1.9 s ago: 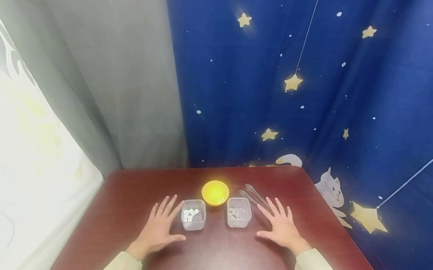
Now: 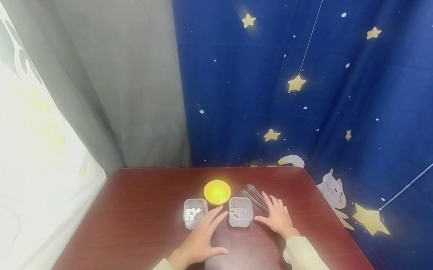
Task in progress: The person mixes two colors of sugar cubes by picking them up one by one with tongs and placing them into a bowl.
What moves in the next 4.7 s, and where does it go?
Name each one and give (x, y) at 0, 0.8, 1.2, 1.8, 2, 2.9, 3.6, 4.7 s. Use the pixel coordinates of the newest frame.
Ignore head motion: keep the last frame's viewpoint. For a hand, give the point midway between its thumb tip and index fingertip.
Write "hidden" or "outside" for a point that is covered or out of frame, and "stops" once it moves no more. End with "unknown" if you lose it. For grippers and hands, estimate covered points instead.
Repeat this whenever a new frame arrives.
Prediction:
left hand: (223, 233) (229, 218) (232, 213) stops

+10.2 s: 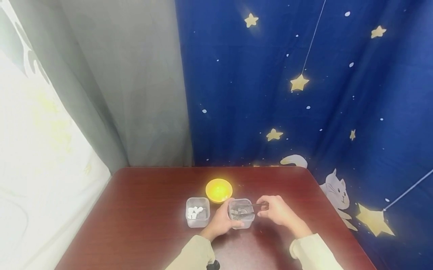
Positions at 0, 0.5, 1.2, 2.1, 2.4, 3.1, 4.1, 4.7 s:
metal tongs: (250, 210) (252, 208) (251, 207) (253, 204) (256, 201) (258, 198) (249, 179) (251, 184)
brown sugar cube: hidden hidden hidden hidden hidden (238, 195) (229, 173) (220, 198)
right hand: (254, 210) (253, 208) (251, 207) (254, 205) (258, 203) (261, 202) (254, 182) (255, 186)

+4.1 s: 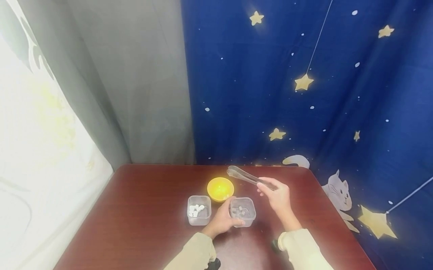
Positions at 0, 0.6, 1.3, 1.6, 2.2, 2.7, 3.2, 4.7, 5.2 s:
metal tongs: (251, 178) (253, 183) (259, 198) (257, 201) (254, 205) (253, 207) (254, 207) (260, 194) (254, 181)
brown sugar cube: (231, 172) (221, 197) stops
brown sugar cube: hidden hidden hidden hidden hidden hidden hidden (241, 188) (233, 174)
right hand: (256, 182) (257, 186) (262, 201) (261, 204) (255, 208) (252, 210) (254, 209) (265, 197) (258, 184)

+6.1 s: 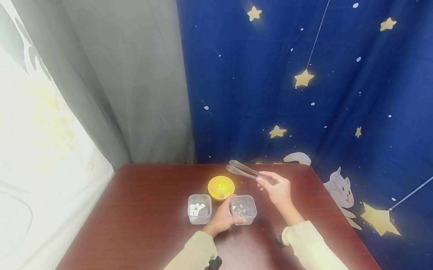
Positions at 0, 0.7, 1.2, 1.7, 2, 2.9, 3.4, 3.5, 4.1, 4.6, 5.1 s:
metal tongs: (250, 173) (256, 188) (257, 194) (258, 202) (257, 204) (255, 205) (253, 207) (253, 207) (253, 207) (261, 202) (264, 197)
brown sugar cube: (226, 174) (222, 193) stops
right hand: (255, 177) (262, 191) (262, 197) (263, 204) (260, 206) (257, 206) (256, 207) (256, 207) (255, 209) (263, 204) (269, 199)

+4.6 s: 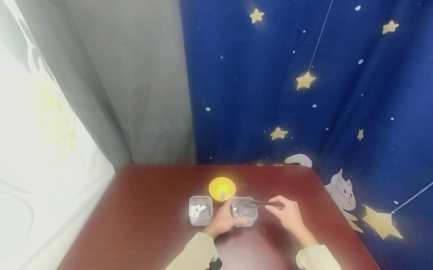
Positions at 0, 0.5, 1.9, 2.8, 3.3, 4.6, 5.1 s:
metal tongs: (262, 203) (265, 198) (254, 180) (263, 195) (263, 202) (257, 204) (257, 205)
brown sugar cube: (243, 202) (244, 194) (232, 174) (220, 194) stops
right hand: (264, 206) (271, 201) (259, 185) (268, 194) (266, 200) (257, 202) (258, 202)

